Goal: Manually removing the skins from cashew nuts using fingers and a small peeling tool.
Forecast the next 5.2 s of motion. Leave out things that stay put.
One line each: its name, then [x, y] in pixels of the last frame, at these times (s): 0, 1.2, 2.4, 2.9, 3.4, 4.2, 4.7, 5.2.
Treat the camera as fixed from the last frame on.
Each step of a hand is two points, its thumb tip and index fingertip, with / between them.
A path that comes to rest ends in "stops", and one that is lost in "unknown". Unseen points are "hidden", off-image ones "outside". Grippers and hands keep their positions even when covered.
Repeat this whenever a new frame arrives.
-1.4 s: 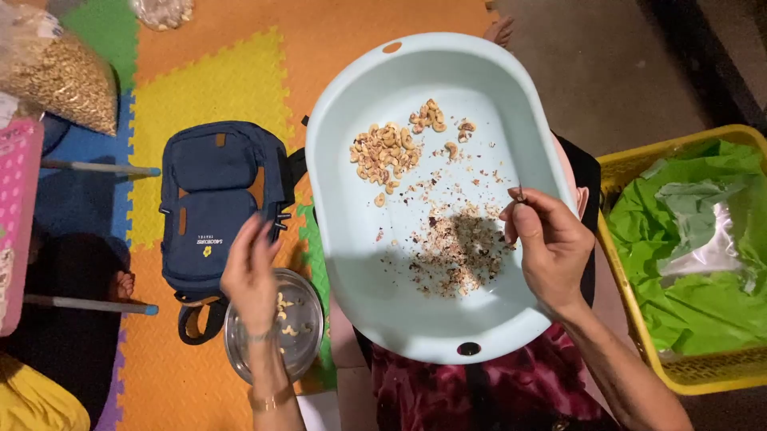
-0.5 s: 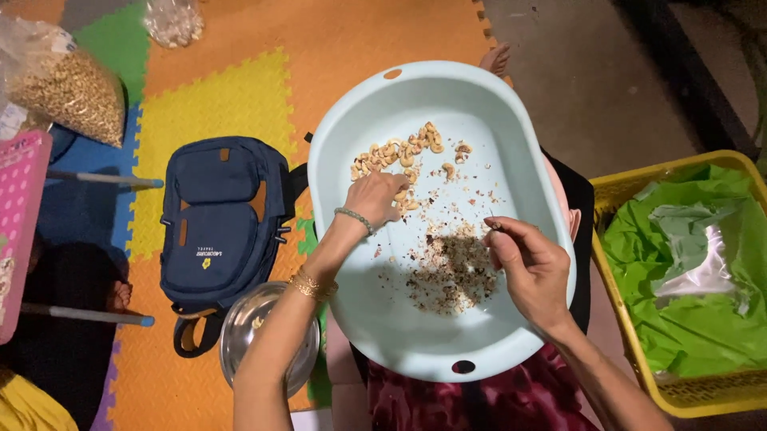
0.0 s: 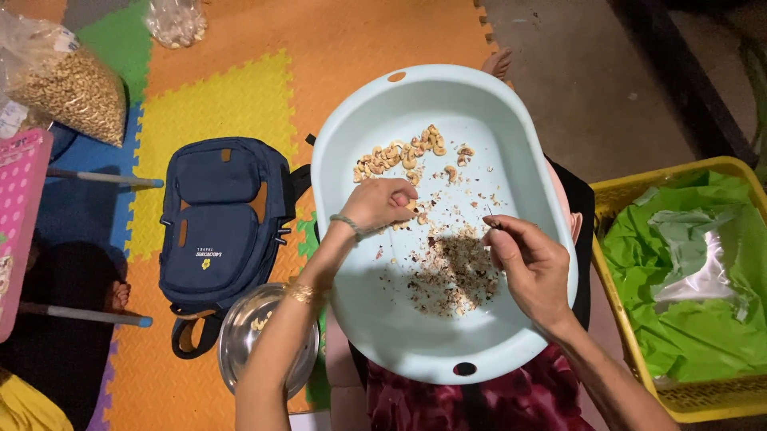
small black-handled peeling knife: [496, 231] [476, 247] [483, 253] [487, 257] [490, 253] [485, 260] [488, 259] [495, 255]
cashew nut: [411, 205] [412, 226] [418, 227] [418, 227] [423, 234] stops
left hand: [409, 218]/[414, 201] [415, 243]/[416, 216] [417, 244]/[418, 221] [419, 243]/[416, 220] [421, 246]/[422, 225] [416, 251]/[419, 225] stops
right hand: [497, 234]/[489, 219] [444, 239]/[435, 227] [437, 246]/[422, 238] [442, 243]/[432, 234] [447, 236]/[440, 230] [440, 252]/[425, 243] [441, 255]/[427, 246] [443, 245]/[437, 240]

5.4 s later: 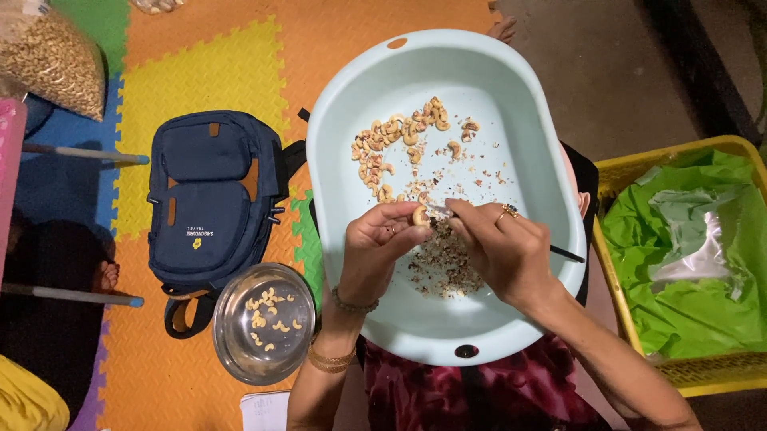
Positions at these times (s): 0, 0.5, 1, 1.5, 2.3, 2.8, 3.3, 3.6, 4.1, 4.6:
small black-handled peeling knife: [503, 232] [497, 238] [498, 240] [499, 239] [503, 236] [481, 235] [471, 230] [474, 229] [473, 231] [491, 243]
cashew nut: [419, 215] [421, 216] [418, 217] [421, 221] [421, 225] [416, 220] [419, 223] stops
left hand: [424, 234]/[419, 207] [424, 234]/[418, 210] [414, 230]/[415, 205] [422, 238]/[421, 208] [423, 244]/[423, 215] [417, 232]/[414, 208] [410, 227]/[416, 215] [419, 236]/[421, 211] [426, 247]/[423, 219] [417, 244]/[415, 214]
right hand: [457, 221]/[450, 212] [444, 228]/[437, 220] [448, 235]/[436, 229] [445, 234]/[430, 224] [448, 234]/[434, 230] [435, 235]/[432, 220] [434, 220]/[428, 212] [439, 220]/[431, 212] [437, 227]/[433, 217] [450, 246]/[434, 232]

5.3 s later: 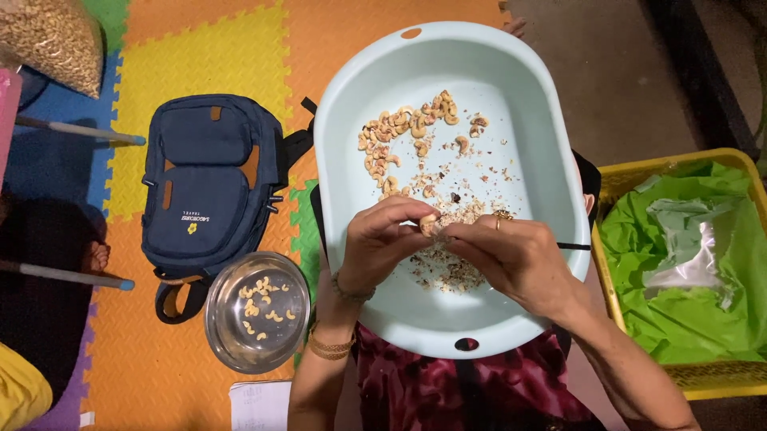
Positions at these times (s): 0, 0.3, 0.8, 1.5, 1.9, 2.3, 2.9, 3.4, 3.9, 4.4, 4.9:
right hand: [456, 243]/[438, 233] [450, 247]/[433, 234] [450, 240]/[439, 230] [456, 240]/[436, 232] [453, 236]/[436, 229] [459, 237]/[442, 226] [457, 237]/[442, 233] [458, 232]/[453, 229] [460, 236]/[448, 231] [454, 235]/[446, 228] [455, 229]/[453, 222]

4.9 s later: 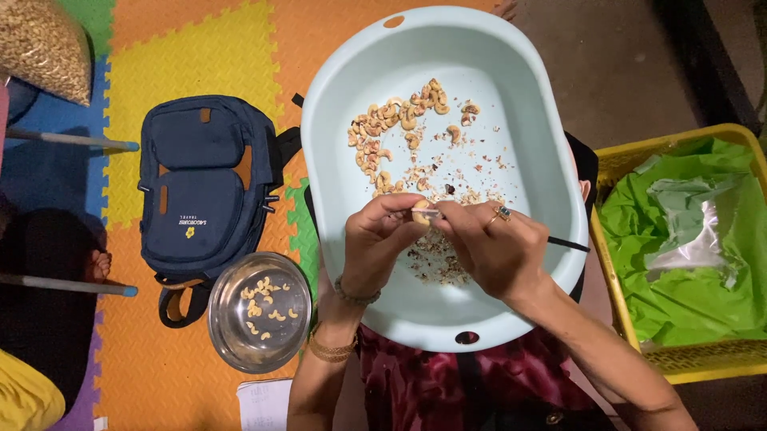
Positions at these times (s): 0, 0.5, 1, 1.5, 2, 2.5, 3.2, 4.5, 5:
small black-handled peeling knife: [499, 229] [467, 222] [475, 215] [489, 214] [493, 230] [494, 229] [485, 226] stops
left hand: [422, 230]/[419, 202] [417, 218]/[427, 211] [419, 214]/[428, 202] [429, 231]/[428, 199] [421, 231]/[417, 199] [418, 233]/[416, 204] [422, 232]/[422, 198] [428, 226]/[428, 193] [422, 220]/[429, 190]
right hand: [447, 223]/[445, 216] [431, 222]/[429, 214] [435, 209]/[435, 200] [462, 212]/[452, 196] [443, 225]/[430, 218] [440, 226]/[433, 217] [449, 210]/[433, 202] stops

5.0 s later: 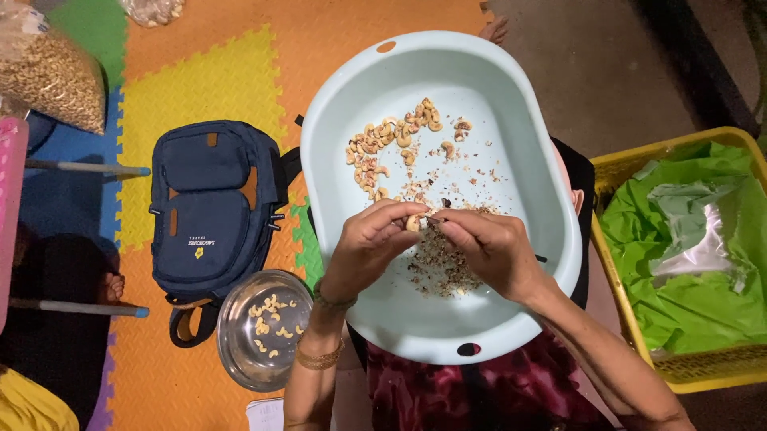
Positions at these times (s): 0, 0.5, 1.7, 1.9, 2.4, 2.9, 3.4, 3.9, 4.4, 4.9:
small black-handled peeling knife: [482, 237] [479, 234] [494, 235] [489, 236] [492, 237] [495, 234] [495, 237] [500, 237] [496, 237] [507, 231]
left hand: [418, 235]/[424, 206] [422, 234]/[422, 204] [429, 237]/[423, 204] [427, 237]/[421, 205] [431, 235]/[418, 206] [433, 237]/[422, 207] [420, 232]/[419, 203] [421, 238]/[422, 211] [430, 240]/[421, 212] [437, 246]/[428, 218]
right hand: [445, 223]/[428, 216] [452, 224]/[432, 214] [444, 229]/[435, 220] [442, 230]/[433, 221] [441, 230]/[434, 221] [440, 224]/[435, 217] [445, 230]/[432, 226] [444, 229]/[438, 219] [443, 229]/[436, 217] [455, 218]/[452, 207]

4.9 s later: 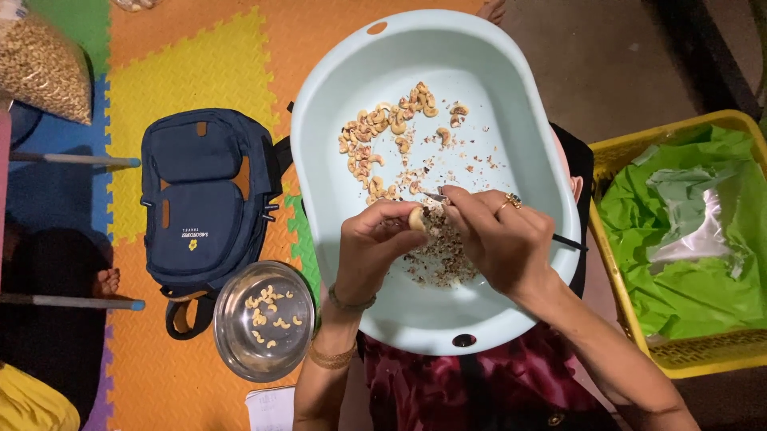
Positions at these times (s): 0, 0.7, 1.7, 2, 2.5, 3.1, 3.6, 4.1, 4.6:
small black-handled peeling knife: [503, 221] [493, 222] [486, 235] [488, 234] [487, 235] [489, 233] [490, 216] [553, 220] [552, 216]
cashew nut: [417, 219] [397, 203] [415, 204] [415, 207] [413, 208] [413, 208] [418, 218] [266, 277] hidden
left hand: [432, 238]/[423, 209] [384, 204]/[410, 194] [405, 214]/[424, 191] [410, 215]/[427, 196] [409, 215]/[427, 195] [407, 213]/[425, 194] [423, 229]/[426, 207] [274, 282]/[263, 274] [287, 205]/[289, 191]
right hand: [450, 209]/[447, 197] [451, 213]/[440, 201] [437, 224]/[422, 214] [431, 227]/[424, 209] [435, 226]/[425, 212] [434, 227]/[427, 214] [473, 210]/[463, 201] [582, 196]/[559, 188] [571, 196]/[550, 188]

